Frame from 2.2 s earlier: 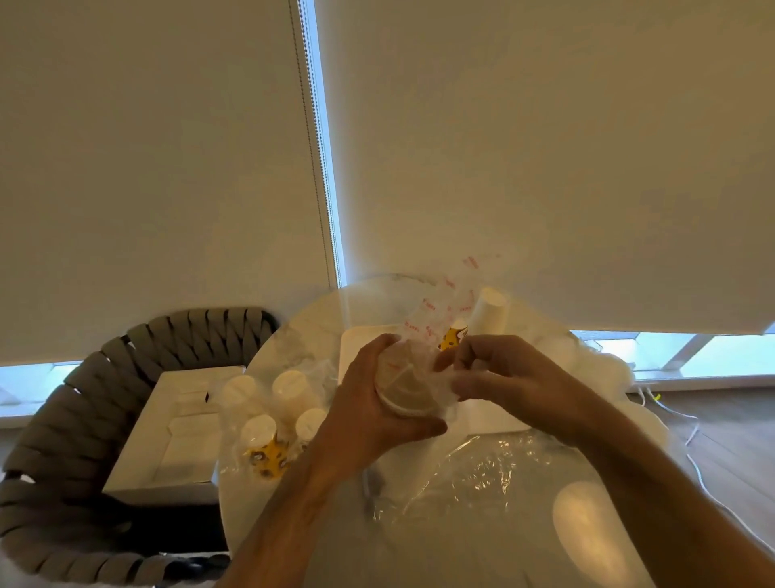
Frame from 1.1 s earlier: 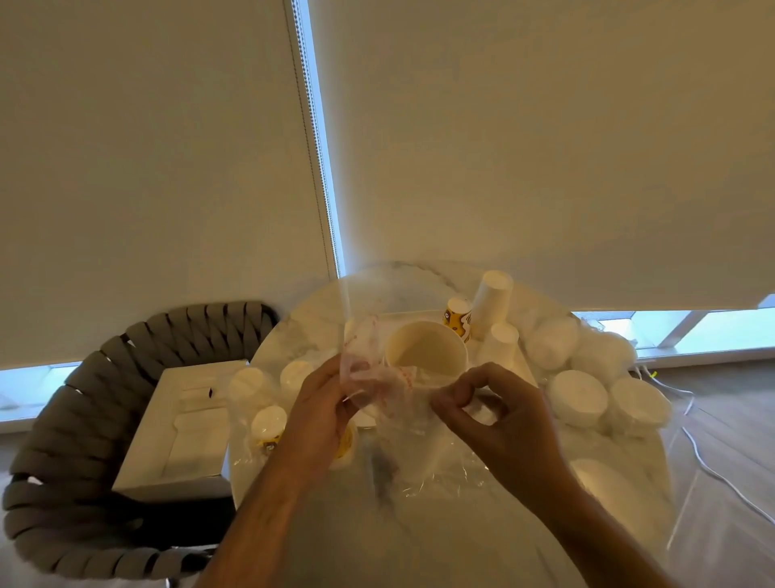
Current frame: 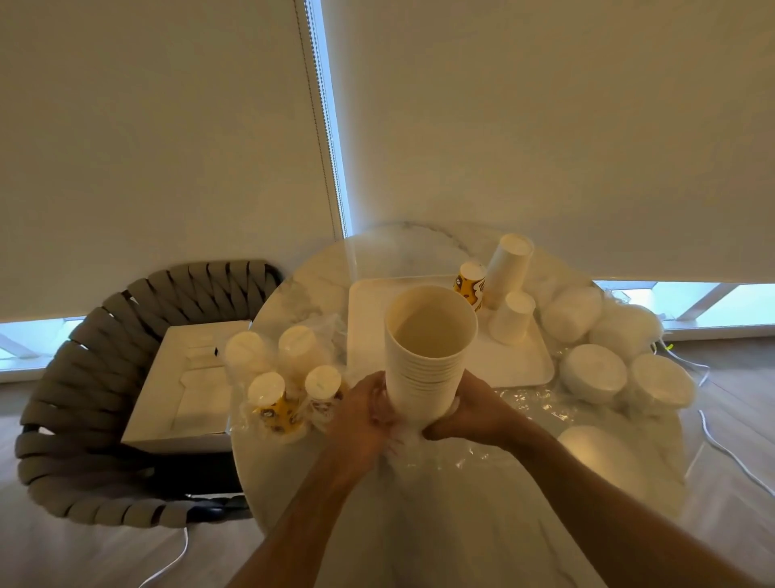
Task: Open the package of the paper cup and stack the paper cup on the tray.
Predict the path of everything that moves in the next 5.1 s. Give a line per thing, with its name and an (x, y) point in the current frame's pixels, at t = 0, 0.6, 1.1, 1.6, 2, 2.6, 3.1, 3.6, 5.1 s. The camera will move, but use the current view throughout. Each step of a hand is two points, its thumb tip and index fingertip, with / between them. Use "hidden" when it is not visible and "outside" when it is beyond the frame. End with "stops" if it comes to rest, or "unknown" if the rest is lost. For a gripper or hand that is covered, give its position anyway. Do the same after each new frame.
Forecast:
stack of white paper cups: (426, 358) (467, 288) (462, 286) (439, 256) (437, 237) (383, 238) (409, 275) (414, 351) (401, 369)
clear plastic cup sleeve: (409, 446) (423, 400) (441, 397) (452, 393) (438, 366) (429, 385) (441, 385) hidden hidden
left hand: (393, 397)/(405, 380) (475, 403)/(413, 327) (453, 407)/(411, 306) (451, 404)/(429, 318) (454, 376)/(405, 288) (438, 379)/(393, 300) (419, 435)/(393, 331) (430, 442)/(398, 374) (430, 439)/(393, 382)
right hand: (422, 440)/(416, 369) (427, 392)/(466, 296) (418, 398)/(431, 318) (428, 415)/(447, 277) (419, 376)/(441, 283) (427, 357)/(417, 303) (398, 402)/(401, 340) (417, 440)/(406, 376) (399, 388)/(381, 298)

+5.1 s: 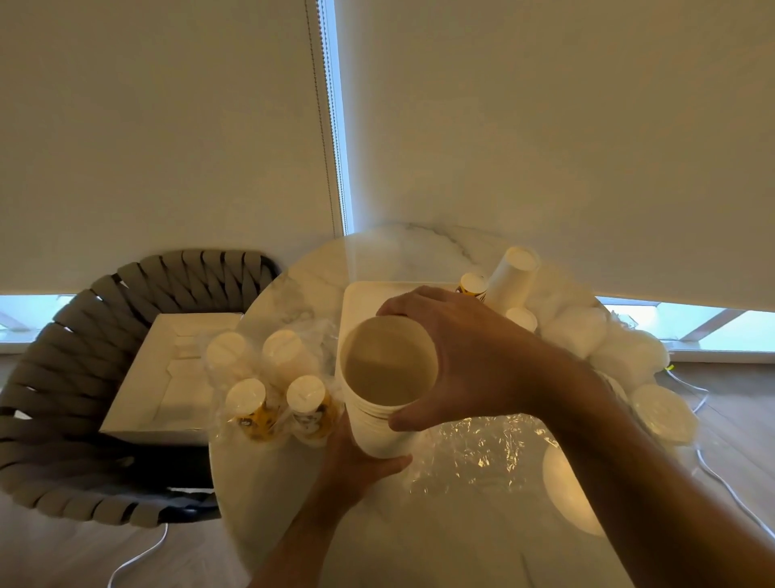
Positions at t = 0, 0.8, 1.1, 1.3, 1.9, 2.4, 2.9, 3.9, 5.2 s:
stack of white paper cups: (387, 390) (389, 392) (390, 394) (386, 422) (389, 427) (388, 407) (387, 396) (385, 397) (385, 433)
clear plastic cup sleeve: hidden hidden hidden hidden (414, 473) (417, 470) (426, 454) (423, 456) hidden
nested white paper cups: hidden hidden hidden (385, 364) (377, 333) (424, 275) (555, 248) hidden (536, 269)
right hand: (379, 422)/(369, 317) (383, 422)/(373, 318) (382, 424)/(372, 320) (383, 419)/(369, 316) (379, 338)/(370, 259) (434, 279)/(438, 221) (549, 252)/(596, 218) (480, 264)/(471, 244) (357, 385)/(364, 283)

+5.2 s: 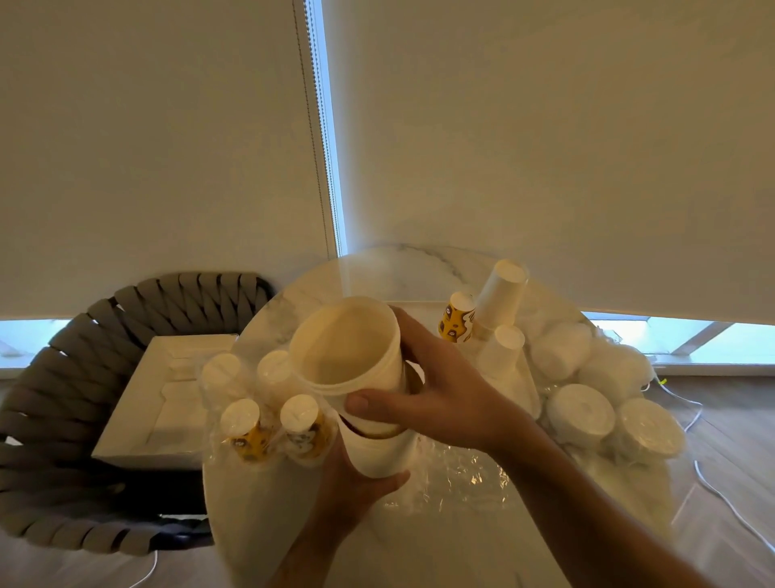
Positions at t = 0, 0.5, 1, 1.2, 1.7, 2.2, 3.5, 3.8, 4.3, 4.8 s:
stack of white paper cups: (378, 451) (377, 448) (381, 416) (380, 416) (378, 417) (380, 417) (371, 441) (371, 460) (375, 464) (378, 429)
nested white paper cups: (355, 364) (353, 332) (428, 283) (479, 284) (529, 269) (507, 269) (500, 281) stops
nested white paper cups: hidden hidden hidden hidden hidden hidden (375, 397) (372, 387) (354, 370) (414, 313)
left hand: (415, 477)/(371, 412) (412, 476)/(371, 409) (407, 480)/(381, 422) (408, 484)/(379, 428) (413, 488)/(377, 429) (410, 482)/(375, 429) (407, 481)/(373, 428) (409, 478)/(372, 423) stops
right hand: (346, 402)/(353, 305) (342, 380)/(371, 279) (426, 310)/(452, 265) (485, 287)/(498, 270) (527, 283)/(560, 238) (515, 272)/(516, 235) (375, 455)/(354, 344) (369, 443)/(350, 331) (350, 430)/(354, 320) (410, 321)/(417, 280)

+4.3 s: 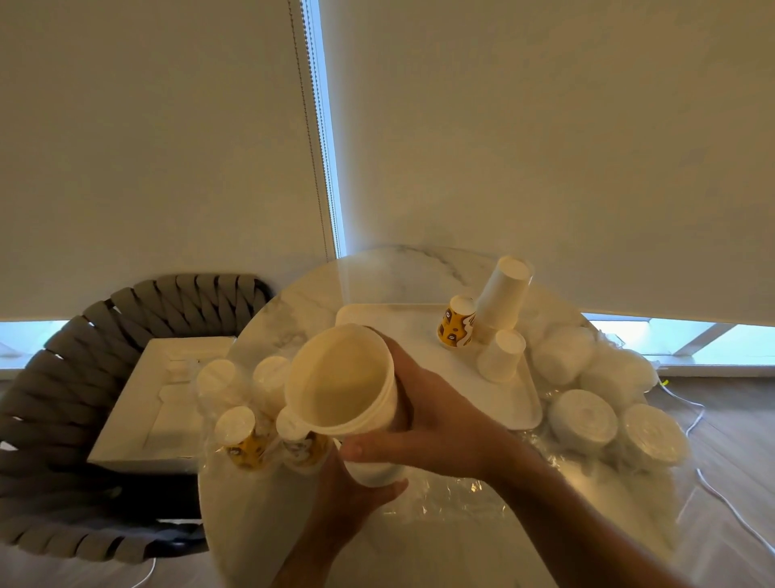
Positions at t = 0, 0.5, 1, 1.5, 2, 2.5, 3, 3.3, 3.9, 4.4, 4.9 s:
stack of white paper cups: (373, 473) (376, 437) (376, 428) (376, 428) (377, 430) (378, 430) (368, 450) (366, 470) (374, 468) (373, 465) (376, 432)
nested white paper cups: (348, 388) (411, 326) (533, 262) (524, 273) (501, 287) stops
nested white paper cups: hidden hidden hidden hidden hidden hidden (369, 418) (366, 410) (356, 390) (363, 371) (443, 306)
right hand: (346, 445)/(350, 329) (408, 332)/(415, 287) (524, 277)/(555, 249) (519, 272)/(550, 244) (514, 296)/(522, 269) (404, 344)/(402, 324) (371, 469)/(355, 362) (366, 461)/(347, 347) (349, 438)/(360, 322) (349, 407)/(375, 314) (448, 325)/(451, 298)

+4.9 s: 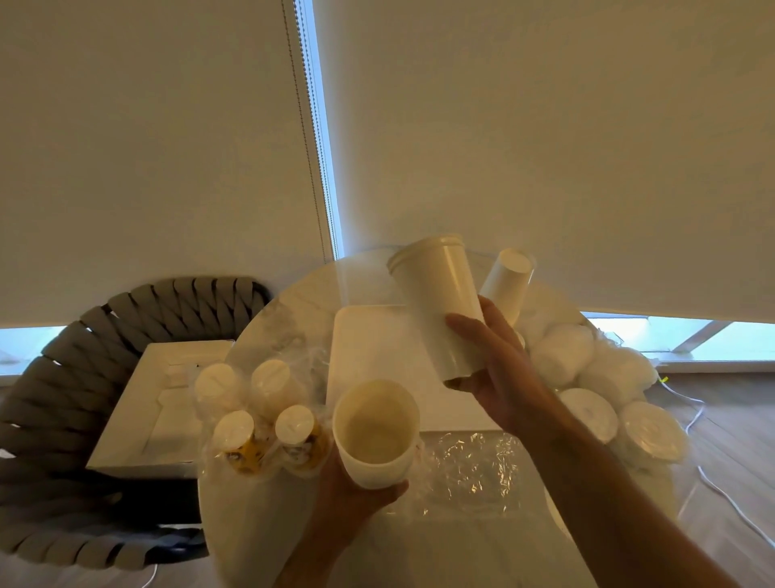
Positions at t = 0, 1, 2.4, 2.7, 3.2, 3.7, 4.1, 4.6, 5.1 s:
stack of white paper cups: (375, 434) (375, 433) (367, 466) (362, 476) (359, 473) (372, 477) (376, 438) stops
nested white paper cups: (441, 308) (510, 269) (508, 284) stops
nested white paper cups: hidden hidden (372, 420) (368, 412) (352, 410) (339, 394) (414, 321) (517, 261) (533, 244)
left hand: (404, 494)/(373, 434) (409, 490)/(371, 430) (414, 478)/(367, 428) (414, 476)/(383, 444) (385, 460)/(351, 427) (395, 464)/(377, 443) (406, 492)/(376, 431) (415, 490)/(374, 434) (416, 490)/(368, 428)
right hand: (446, 327)/(448, 299) (530, 265)/(539, 238) (365, 478)/(358, 367) (359, 466)/(352, 352) (351, 476)/(347, 354) (352, 459)/(351, 355) (423, 356)/(424, 305) (517, 292)/(547, 236) (563, 260)/(550, 208)

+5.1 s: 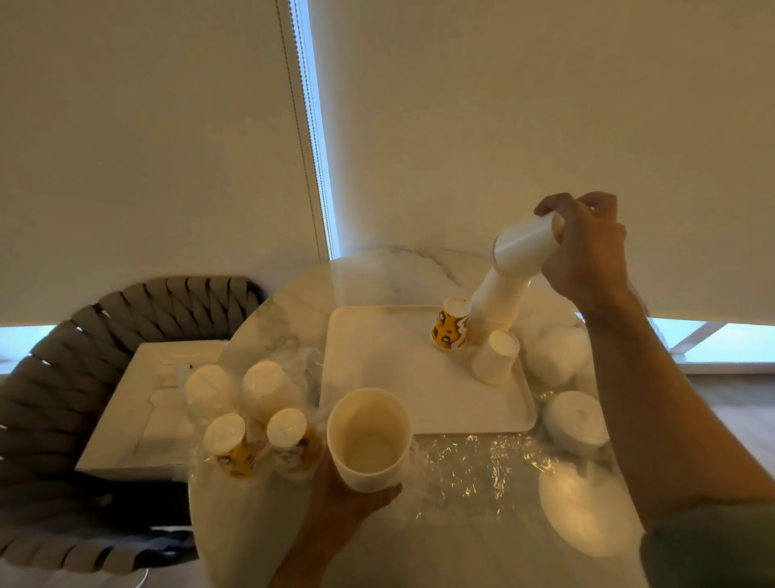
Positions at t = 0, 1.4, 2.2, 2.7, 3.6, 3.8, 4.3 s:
stack of white paper cups: (369, 440) (366, 444) (365, 478) (366, 476) (371, 442) stops
nested white paper cups: (528, 246) (490, 290) (490, 290) (490, 290) (490, 290) (490, 290) hidden
nested white paper cups: hidden (367, 431) (350, 417) (334, 398) (524, 252) (528, 243) (503, 270)
right hand: (558, 262)/(546, 210) (358, 451)/(358, 381) (356, 463)/(351, 351) (342, 462)/(348, 363) (515, 262)/(555, 205) (533, 252)/(572, 200) (534, 287)/(523, 247)

